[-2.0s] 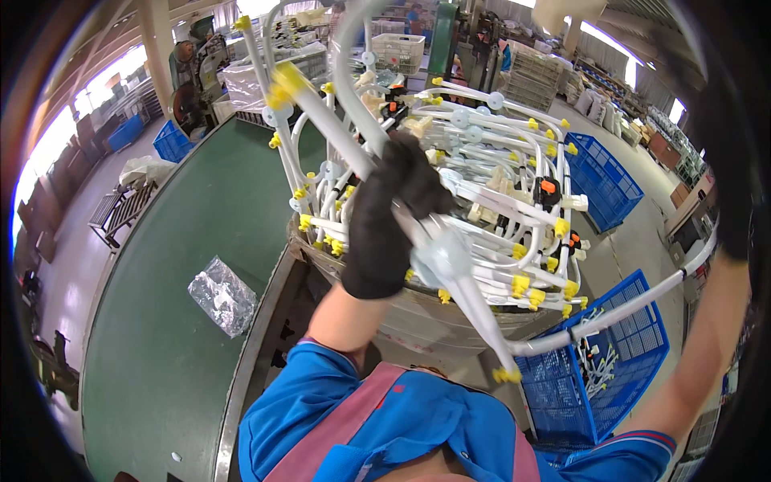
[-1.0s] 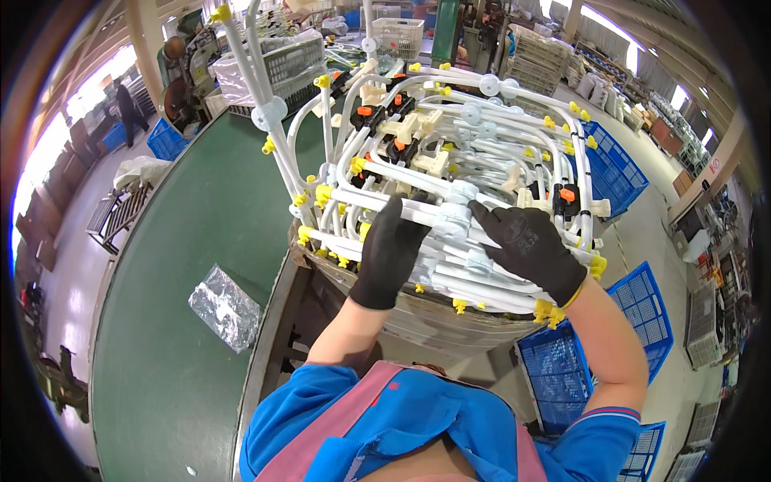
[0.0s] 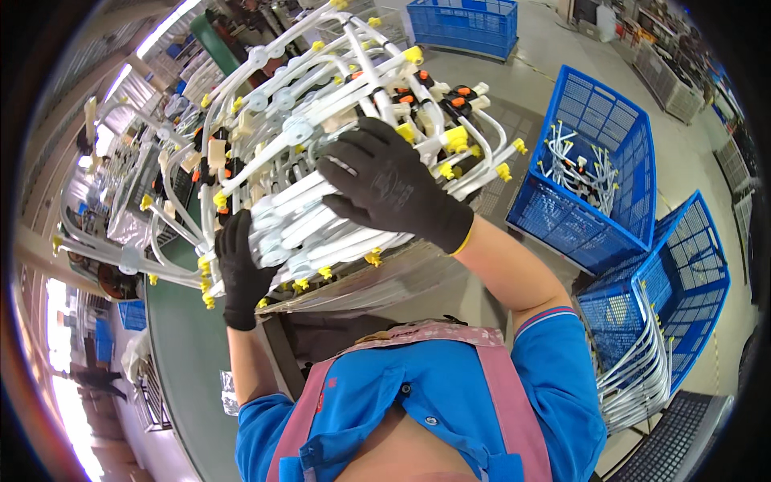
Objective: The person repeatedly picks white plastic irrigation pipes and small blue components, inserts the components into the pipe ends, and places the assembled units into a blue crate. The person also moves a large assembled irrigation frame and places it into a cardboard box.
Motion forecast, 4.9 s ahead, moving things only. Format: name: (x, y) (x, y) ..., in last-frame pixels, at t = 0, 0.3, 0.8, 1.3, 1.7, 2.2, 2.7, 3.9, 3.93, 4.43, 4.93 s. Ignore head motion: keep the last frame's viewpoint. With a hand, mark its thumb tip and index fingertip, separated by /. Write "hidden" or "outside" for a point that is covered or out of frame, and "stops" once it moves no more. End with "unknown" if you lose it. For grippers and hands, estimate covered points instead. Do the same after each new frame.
assembled white tube frame with yellow caps: (307, 157) (316, 147) (315, 166) (322, 130) (315, 141) (302, 166) (306, 151) (314, 148) (315, 149) (315, 155) (313, 161)
left hand: (277, 259)/(247, 212) (251, 232)/(234, 180) (257, 134)/(247, 123) (280, 132)/(282, 136) (269, 163)/(273, 151) (253, 165)/(256, 160) (352, 234)/(303, 167) (282, 158)/(262, 135) (272, 154)/(257, 139) (268, 153)/(261, 154) (342, 284)/(341, 247)
right hand: (333, 201)/(329, 167) (338, 220)/(335, 190) (365, 284)/(372, 238) (357, 146)/(374, 100) (453, 76)/(481, 50) (433, 94)/(431, 81) (429, 62)/(412, 54) (401, 63)/(390, 54) (401, 65)/(389, 58) (393, 70)/(391, 52) (471, 62)/(456, 51)

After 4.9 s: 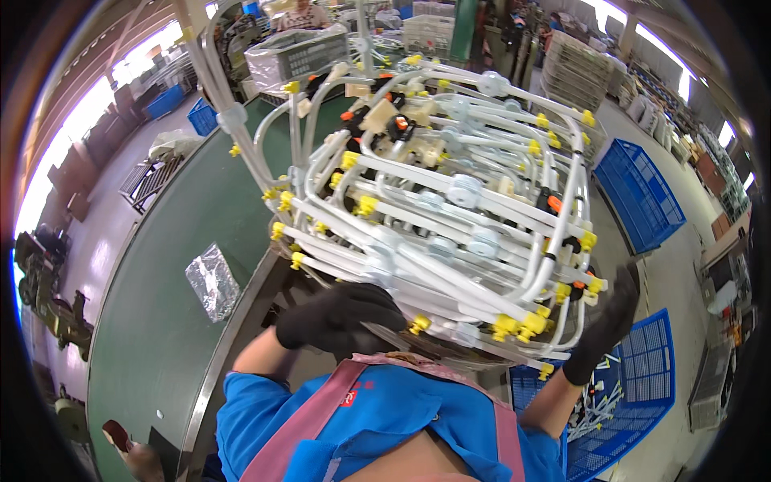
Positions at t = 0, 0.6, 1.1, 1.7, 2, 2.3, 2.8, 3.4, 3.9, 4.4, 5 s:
white U-shaped tube with black and orange latch: hidden hidden hidden (591, 390) (591, 390) (591, 390) (585, 387) (633, 393) (667, 435) outside outside
left hand: (372, 350)/(399, 321) (393, 402)/(406, 395) outside outside (560, 459)/(560, 453) (565, 425)/(564, 419) (562, 401)/(570, 393) (612, 392)/(607, 391) (631, 446)/(628, 444) outside outside
right hand: (619, 291)/(622, 269) (544, 436)/(552, 423) outside outside outside outside outside outside outside outside outside

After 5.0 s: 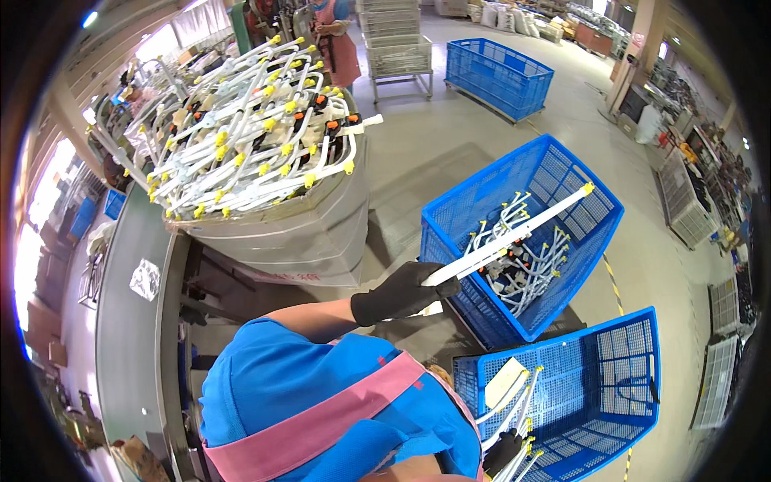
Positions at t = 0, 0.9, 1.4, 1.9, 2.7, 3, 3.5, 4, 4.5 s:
white U-shaped tube with black and orange latch: (496, 247) (410, 447) outside outside outside outside outside outside outside
plain white U-shaped tube with yellow caps: (512, 455) outside outside outside outside outside outside stops
left hand: (450, 293)/(451, 292) (372, 354)/(388, 359) outside outside outside outside outside outside outside
right hand: (506, 434)/(506, 435) outside outside outside outside outside stops

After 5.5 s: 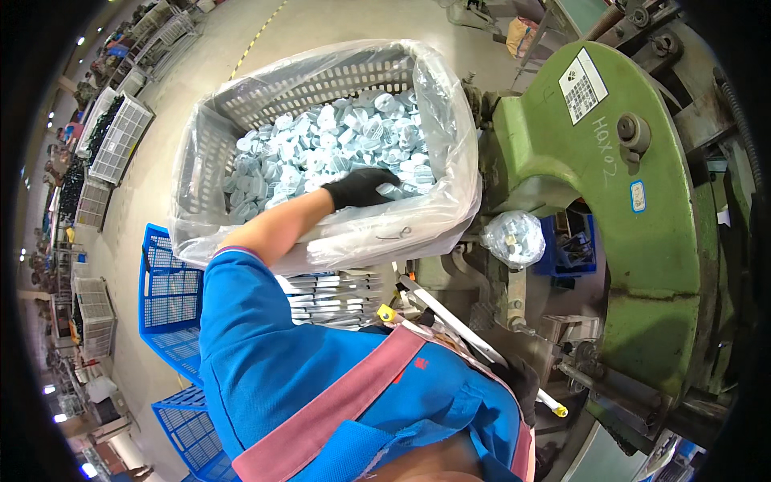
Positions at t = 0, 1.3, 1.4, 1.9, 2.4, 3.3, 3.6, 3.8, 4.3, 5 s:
white U-shaped tube with black and orange latch: (479, 343) (483, 345) (483, 346) (502, 352) (540, 367) (536, 359) (519, 340) (512, 324) (510, 315) (509, 315)
plain white U-shaped tube with yellow caps: (436, 337) (445, 343) (444, 342) (459, 357) (504, 382) (498, 384) (486, 372) (491, 349) (487, 334) (490, 334)
light blue round plastic joint piece: (388, 189) (348, 189) (345, 189) (418, 201) (535, 329) stops
left hand: (392, 201)/(398, 184) (334, 203)/(335, 204) (343, 196)/(346, 192) (413, 218)/(417, 198) (519, 334)/(535, 330) (481, 334)/(478, 316) (437, 353)/(434, 344) (435, 346)/(431, 336) (442, 345)/(433, 331) (442, 345)/(435, 329)
right hand: (493, 372)/(495, 366) (497, 373)/(502, 365) (497, 373)/(500, 365) (511, 375)/(511, 365) (552, 382)/(549, 375) (552, 373)/(550, 368) (546, 349)/(543, 344) (555, 326)/(546, 322) (553, 317)/(543, 311) (559, 317)/(550, 309)

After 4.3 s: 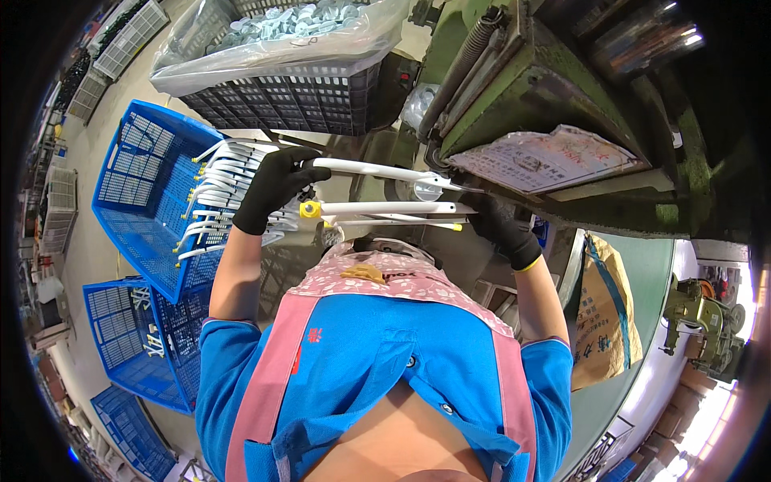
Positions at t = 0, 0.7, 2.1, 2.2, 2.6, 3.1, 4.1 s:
plain white U-shaped tube with yellow caps: (389, 208) (392, 208) (401, 205) (390, 203) (394, 161) (411, 158) (411, 162)
left hand: (326, 173)/(324, 163) (327, 177)/(326, 164) (322, 174)/(331, 165) (323, 181)/(332, 168) (327, 178)/(331, 169) (331, 178)/(332, 175) (387, 279)/(393, 259)
right hand: (470, 213)/(457, 197) (476, 213)/(465, 196) (472, 244)/(473, 224) (467, 238)/(462, 215) (453, 201)/(450, 183) (452, 224)/(458, 189) (445, 221)/(465, 187)

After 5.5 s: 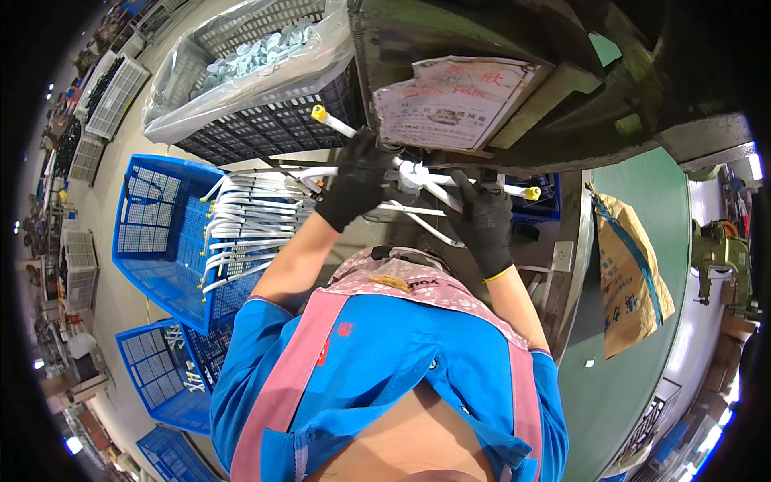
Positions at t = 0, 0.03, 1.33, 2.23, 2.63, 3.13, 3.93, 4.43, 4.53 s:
white U-shaped tube with black and orange latch: (412, 177) (411, 177) (422, 180) (394, 224) (444, 279) (416, 247) (402, 246) (388, 235) (386, 231)
plain white U-shaped tube with yellow caps: (398, 164) (397, 163) (399, 169) (406, 215) (431, 264) (409, 221) (384, 214) (372, 203) (369, 199)
light blue round plastic joint piece: (413, 172) (413, 172) (429, 176) hidden hidden hidden hidden hidden hidden
left hand: (390, 187)/(393, 146) (383, 183)/(384, 144) (359, 163)/(366, 148) (404, 224)/(406, 206) (328, 239)/(327, 229) (276, 170)/(274, 168) (314, 106)/(315, 106) (308, 63)/(313, 56) (308, 59)/(314, 51)
right hand: (453, 202)/(458, 176) (454, 201)/(459, 175) (466, 193)/(474, 193) (437, 305)/(435, 294) (501, 284)/(499, 281) (453, 258)/(453, 249) (419, 268)/(427, 252) (408, 257)/(416, 236) (407, 253)/(414, 232)

